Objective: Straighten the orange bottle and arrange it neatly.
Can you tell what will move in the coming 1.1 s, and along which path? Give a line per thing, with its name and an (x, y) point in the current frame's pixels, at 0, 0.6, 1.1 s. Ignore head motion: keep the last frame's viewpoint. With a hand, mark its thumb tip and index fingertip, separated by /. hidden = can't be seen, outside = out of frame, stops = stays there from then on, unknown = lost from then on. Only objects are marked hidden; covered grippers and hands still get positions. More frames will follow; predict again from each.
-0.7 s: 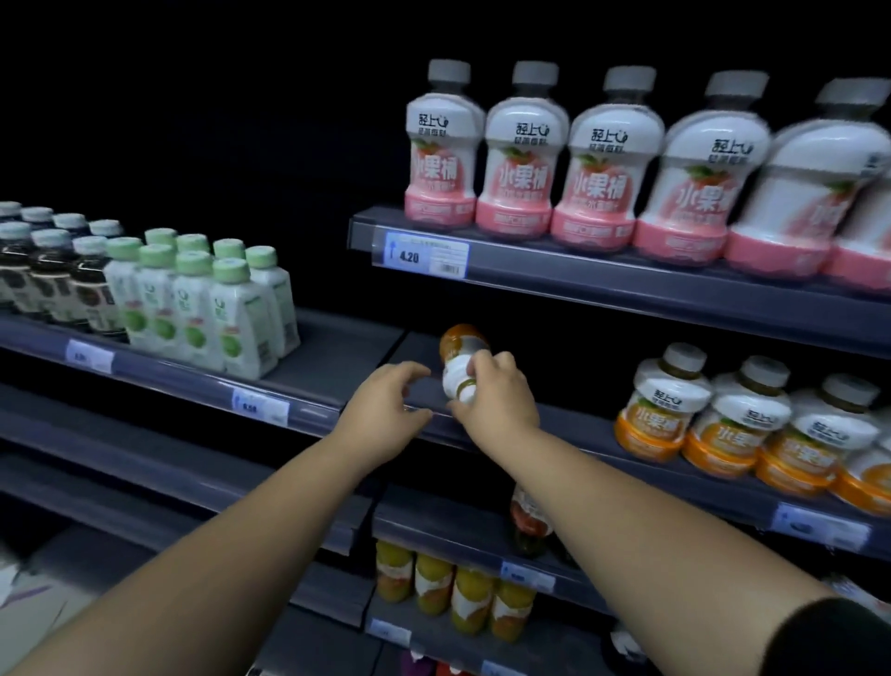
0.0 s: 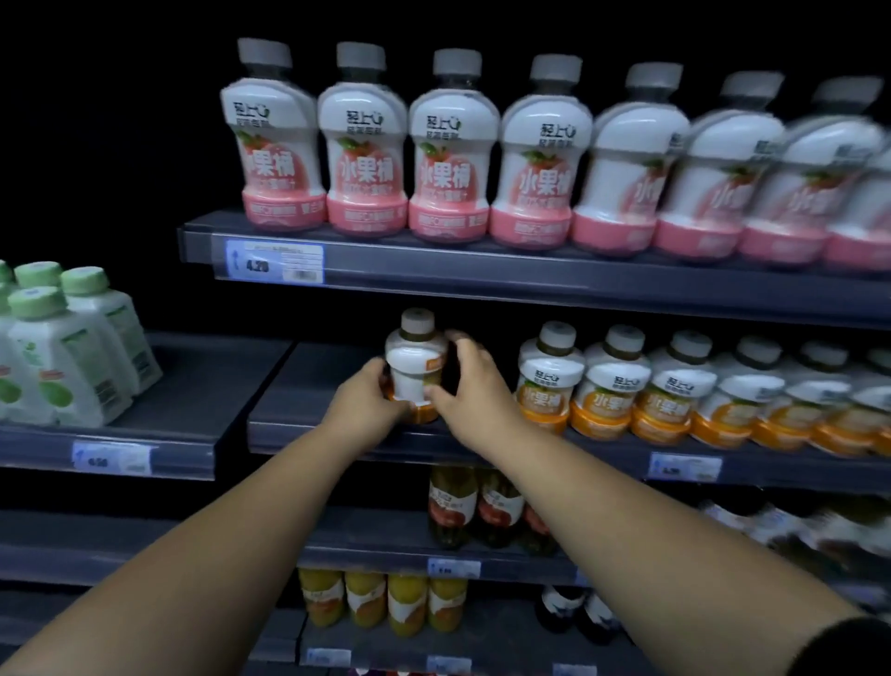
orange and white juice bottle: (415, 368) (462, 373) (484, 375)
left hand: (420, 409)/(404, 380) (475, 413)/(450, 374) (506, 421)/(467, 383)
right hand: (428, 387)/(449, 336) (513, 416)/(523, 383) (523, 454)/(556, 394)

